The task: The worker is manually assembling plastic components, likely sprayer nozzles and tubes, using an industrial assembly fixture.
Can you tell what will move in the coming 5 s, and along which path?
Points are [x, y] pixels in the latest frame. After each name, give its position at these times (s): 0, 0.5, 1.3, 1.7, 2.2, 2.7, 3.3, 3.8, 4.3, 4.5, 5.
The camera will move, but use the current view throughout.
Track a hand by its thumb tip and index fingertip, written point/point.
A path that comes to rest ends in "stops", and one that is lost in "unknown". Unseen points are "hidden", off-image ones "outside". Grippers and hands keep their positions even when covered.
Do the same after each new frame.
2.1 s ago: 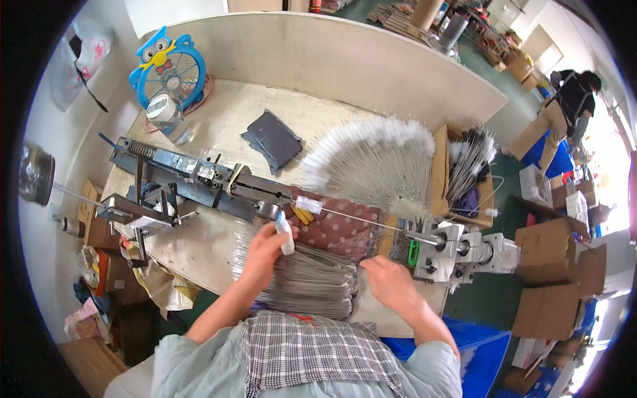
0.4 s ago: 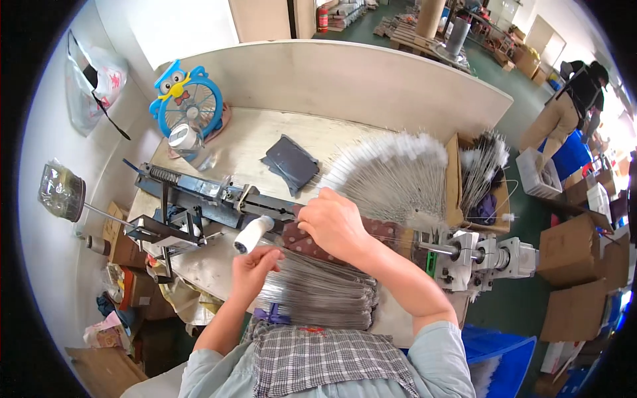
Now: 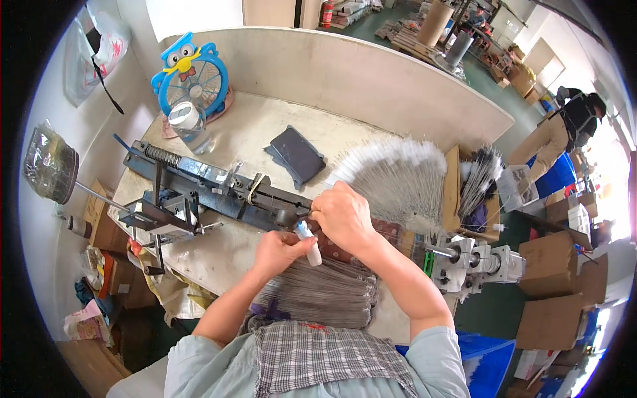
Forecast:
small yellow bristle clip: hidden [325, 229] [328, 240] [358, 218] [359, 243] [334, 212] [333, 219] [331, 218] [328, 213] stops
thin wire brush stem: [378, 232] [361, 227] stops
tuft of white bristles: hidden hidden hidden [325, 233] [349, 220] [325, 216] [324, 215] [328, 216] [326, 217] [328, 216] [322, 216]
left hand: [310, 241]/[299, 251] [315, 243]/[309, 240] [204, 232]/[210, 234] [321, 241]/[325, 245] [343, 228]/[349, 230] [320, 220]/[329, 227] [308, 216]/[321, 220] [325, 221]/[326, 218] [318, 220]/[322, 218] [318, 220]/[323, 217] [303, 218]/[319, 213]
right hand: [315, 216]/[319, 214] [336, 250]/[336, 239] [338, 246]/[334, 236] [370, 225]/[369, 215] [374, 243]/[373, 232] [339, 215]/[340, 211] [331, 224]/[335, 207] [341, 227]/[339, 213] [341, 229]/[339, 215] [342, 230]/[340, 215] [329, 227]/[327, 211]

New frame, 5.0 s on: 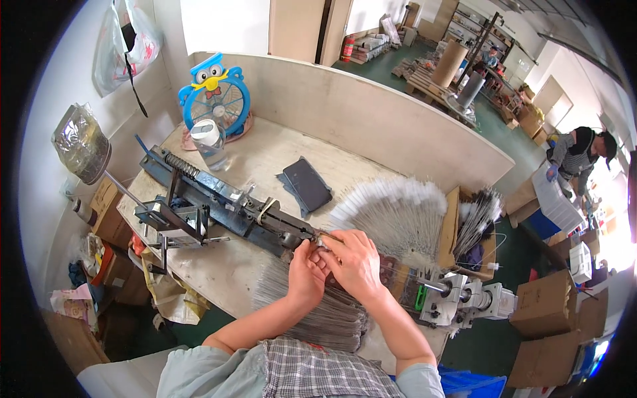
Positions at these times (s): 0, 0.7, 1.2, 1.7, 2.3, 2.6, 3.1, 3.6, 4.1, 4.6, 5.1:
white clamp lever handle: [305, 264] [305, 264] [305, 264] [305, 264] [305, 264] [305, 264] [305, 264] [276, 252] [271, 246] [271, 246] [281, 251]
small yellow bristle clip: [326, 237] [328, 242] [328, 240] [333, 248] [324, 256] stops
thin wire brush stem: [356, 256] [356, 256] [356, 256] [356, 256] [356, 256] [356, 256] [356, 256] [356, 256] [373, 260] hidden hidden
thin wire brush stem: hidden hidden hidden hidden hidden hidden hidden hidden [438, 201] [357, 261] [368, 264]
tuft of white bristles: [321, 242] [325, 243] [326, 241] [329, 247] [340, 246] [340, 246] [340, 246] [340, 246] [339, 249] hidden hidden
black metal dispenser lever: [164, 256] [164, 256] [164, 256] [164, 256] [164, 256] [144, 241] [164, 256] stops
left hand: [304, 243]/[319, 240] [320, 246]/[324, 241] [321, 246]/[325, 243] [294, 240]/[323, 245] [202, 255]/[209, 255] [136, 247]/[143, 250] [266, 261]/[273, 256] [278, 233]/[296, 251] [381, 268]/[381, 263] [357, 253]/[355, 244] [276, 240]/[293, 247]
right hand: [327, 253]/[327, 239] [333, 254]/[335, 241] [334, 255]/[339, 243] [350, 264]/[349, 258] [352, 316]/[352, 310] [362, 312]/[362, 312] [374, 308]/[370, 303] [401, 303]/[396, 294] [424, 261]/[425, 250] [356, 260]/[359, 257] [313, 241]/[318, 239]

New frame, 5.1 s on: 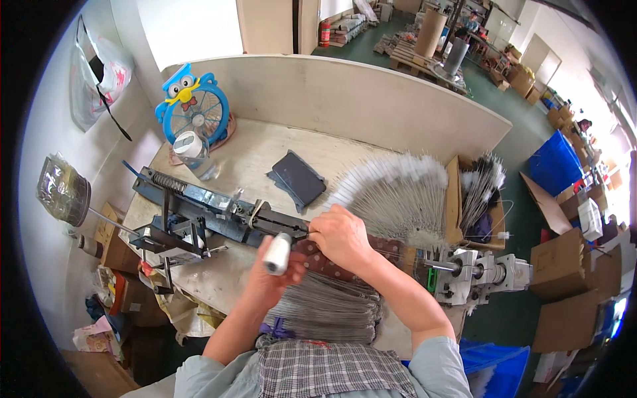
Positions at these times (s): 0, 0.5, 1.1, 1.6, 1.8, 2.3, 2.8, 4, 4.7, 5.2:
white clamp lever handle: [278, 254] [310, 265] [305, 261] stops
small yellow bristle clip: [326, 248] [326, 248] [329, 259] [340, 260] [358, 238] [375, 250] [332, 226] [323, 233] stops
tuft of white bristles: hidden hidden hidden hidden [312, 255] [359, 244] [324, 234] stops
left hand: [275, 241]/[293, 245] [316, 254]/[318, 254] [217, 254]/[224, 257] [217, 255]/[221, 258] [303, 260]/[309, 264] [354, 251]/[359, 251] [321, 241]/[329, 242] [321, 240]/[324, 236] [308, 240]/[321, 237] [325, 241]/[326, 235]
right hand: [311, 236]/[316, 234] [341, 255]/[337, 244] [331, 265]/[332, 255] [348, 264]/[345, 253] [366, 246]/[366, 235] [383, 253]/[383, 243] [342, 230]/[343, 223] [339, 248]/[337, 235] [328, 245]/[329, 227] [341, 246]/[340, 235]

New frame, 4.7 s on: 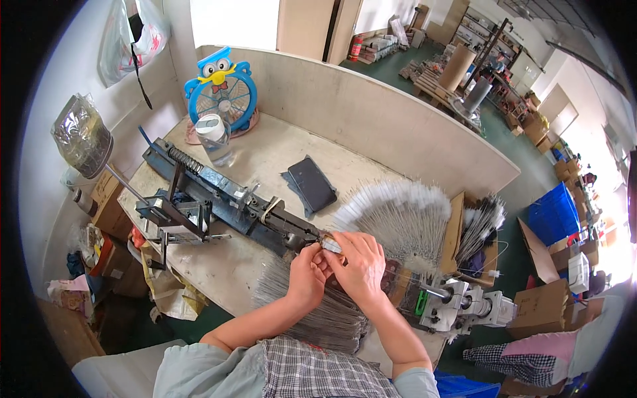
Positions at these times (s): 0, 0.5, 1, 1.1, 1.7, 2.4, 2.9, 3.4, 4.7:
white clamp lever handle: [305, 265] [305, 265] [305, 265] [305, 265] [305, 265] [305, 265] [305, 265] [321, 268] [263, 242]
small yellow bristle clip: [331, 242] [332, 241] [332, 241] [332, 241] [333, 252] [335, 257] [335, 257] [335, 257] hidden
tuft of white bristles: [331, 246] [333, 244] [334, 245] [334, 245] [337, 245] [351, 251] [351, 251] [351, 251] hidden
left hand: [313, 245]/[326, 245] [330, 249]/[331, 244] [325, 247]/[328, 242] [325, 247]/[327, 243] [293, 237]/[319, 242] [151, 242]/[160, 241] [209, 260]/[203, 253] [328, 255]/[330, 259] [354, 268]/[361, 259]
right hand: [332, 253]/[338, 236] [345, 257]/[346, 246] [338, 255]/[340, 241] [337, 255]/[341, 240] [354, 268]/[354, 262] [343, 309]/[346, 308] [355, 309]/[357, 308] [364, 308]/[363, 301] [384, 274]/[385, 270]

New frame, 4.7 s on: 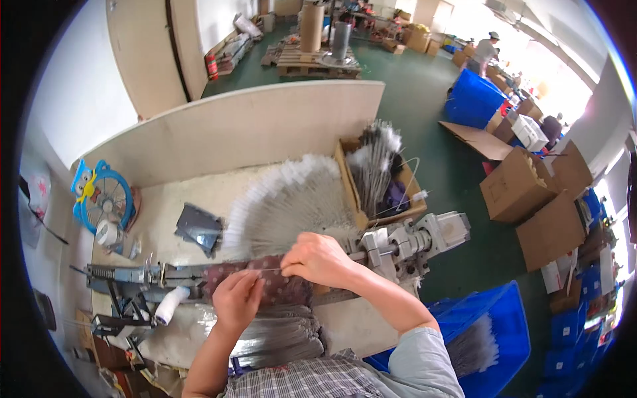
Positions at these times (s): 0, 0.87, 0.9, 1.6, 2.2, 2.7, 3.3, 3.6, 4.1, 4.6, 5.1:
white clamp lever handle: [171, 304] [228, 301] [229, 300] [216, 301] stops
small yellow bristle clip: hidden hidden hidden [257, 288] [257, 296] [267, 267] [227, 265] [236, 272] [234, 264] [226, 268] [232, 267]
thin wire brush stem: [294, 269] [279, 267] [279, 268] [263, 271] stops
tuft of white bristles: hidden hidden hidden hidden hidden [246, 275] [217, 274] [212, 278] stops
left hand: [261, 282]/[259, 270] [236, 297]/[232, 307] [236, 297]/[233, 307] [196, 299]/[197, 297] [170, 319]/[174, 319] [259, 276]/[267, 276] [224, 276]/[235, 277] [218, 275]/[238, 276] [226, 277]/[230, 273] stops
right hand: [286, 272]/[288, 267] [222, 277]/[224, 273] [223, 276]/[225, 272] [256, 295]/[254, 286] [259, 298]/[255, 290] [272, 270]/[268, 260] [231, 268]/[233, 263] [232, 270]/[235, 265] [235, 279]/[226, 268] [238, 282]/[228, 271] [242, 279]/[235, 269]

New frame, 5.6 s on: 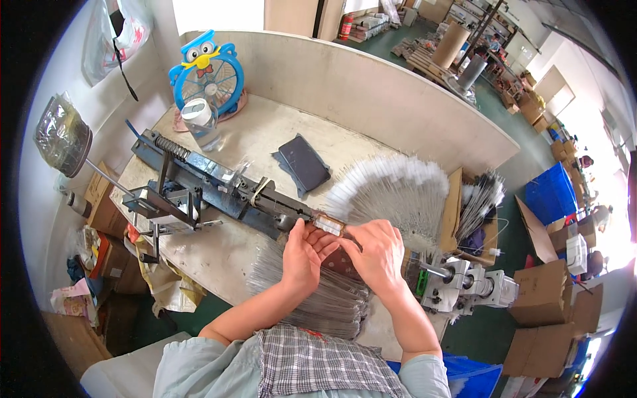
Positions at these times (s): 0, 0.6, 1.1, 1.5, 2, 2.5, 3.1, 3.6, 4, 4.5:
white clamp lever handle: [307, 247] [307, 247] [307, 247] [307, 247] [277, 234] [276, 229] [276, 229] [310, 253] [305, 252] [297, 248]
small yellow bristle clip: [333, 225] [330, 230] [330, 230] [330, 230] [330, 230] [330, 230] [330, 230] [330, 230] [330, 230] [321, 240]
thin wire brush stem: hidden hidden hidden hidden [344, 288] [450, 182] [368, 246] [375, 249] [367, 245] [358, 240]
tuft of white bristles: [329, 226] [349, 228] [349, 228] [349, 228] [349, 228] [342, 241] hidden hidden hidden hidden
black metal dispenser lever: [156, 245] [156, 245] [143, 235] [159, 244] stops
left hand: [298, 220]/[323, 222] [292, 247]/[298, 238] [134, 236]/[142, 238] [252, 244]/[260, 237] [264, 213]/[291, 236] [397, 256]/[399, 248] [320, 271]/[324, 263] [308, 246]/[298, 259] [311, 245]/[309, 246] [235, 226]/[238, 230]
right hand: [347, 240]/[351, 227] [357, 284]/[357, 277] [369, 292]/[368, 293] [379, 294]/[375, 286] [397, 297]/[394, 285] [429, 245]/[428, 237] [348, 242]/[354, 242] [313, 226]/[319, 224] [341, 245]/[342, 238] [321, 247]/[323, 236]

